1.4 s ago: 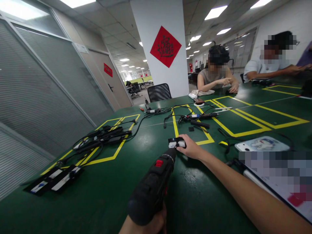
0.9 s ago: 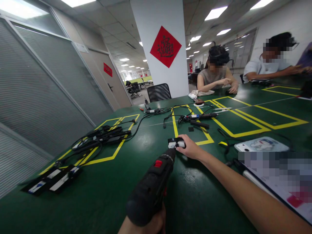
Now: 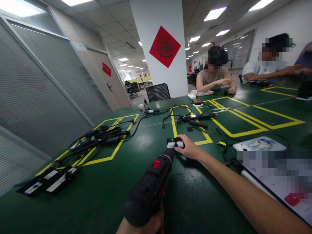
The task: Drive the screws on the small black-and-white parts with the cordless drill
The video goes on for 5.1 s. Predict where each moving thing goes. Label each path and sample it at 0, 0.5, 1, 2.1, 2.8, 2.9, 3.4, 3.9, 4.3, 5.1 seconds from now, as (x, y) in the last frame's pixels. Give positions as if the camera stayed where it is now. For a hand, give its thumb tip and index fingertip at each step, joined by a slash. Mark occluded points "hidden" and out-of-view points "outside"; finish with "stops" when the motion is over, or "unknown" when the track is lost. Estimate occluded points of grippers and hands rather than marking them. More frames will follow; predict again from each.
left hand: (156, 211)/(164, 198) (155, 207)/(162, 193) (157, 215)/(164, 197) (154, 196)/(159, 178) (155, 204)/(162, 186) (154, 202)/(161, 189) (158, 215)/(163, 198) (159, 215)/(165, 189) (161, 213)/(163, 196) (157, 212)/(163, 199)

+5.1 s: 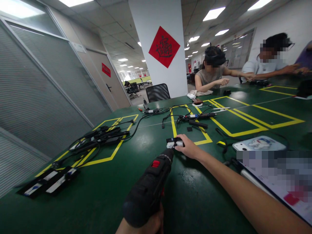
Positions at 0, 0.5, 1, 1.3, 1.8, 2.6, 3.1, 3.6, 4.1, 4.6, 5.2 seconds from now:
left hand: (157, 212)/(163, 198) (157, 207)/(162, 192) (160, 213)/(164, 191) (161, 213)/(163, 194) (161, 213)/(162, 195) (158, 210)/(163, 196) (154, 202)/(160, 191) (157, 214)/(164, 196) (157, 209)/(162, 195) (162, 212)/(164, 195) (159, 211)/(163, 191)

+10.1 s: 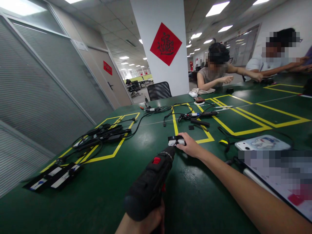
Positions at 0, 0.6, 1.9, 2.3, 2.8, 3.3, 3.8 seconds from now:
left hand: (161, 209)/(165, 183) (163, 210)/(165, 186) (163, 210)/(162, 194) (162, 212)/(162, 193) (163, 209)/(163, 195) (164, 211)/(166, 194) (160, 212)/(165, 200)

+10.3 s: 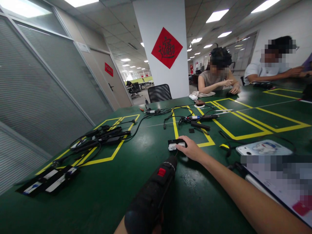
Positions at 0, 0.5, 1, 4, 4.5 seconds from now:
left hand: (159, 181)/(169, 166) (162, 182)/(170, 168) (157, 182)/(167, 166) (160, 192)/(161, 184) unknown

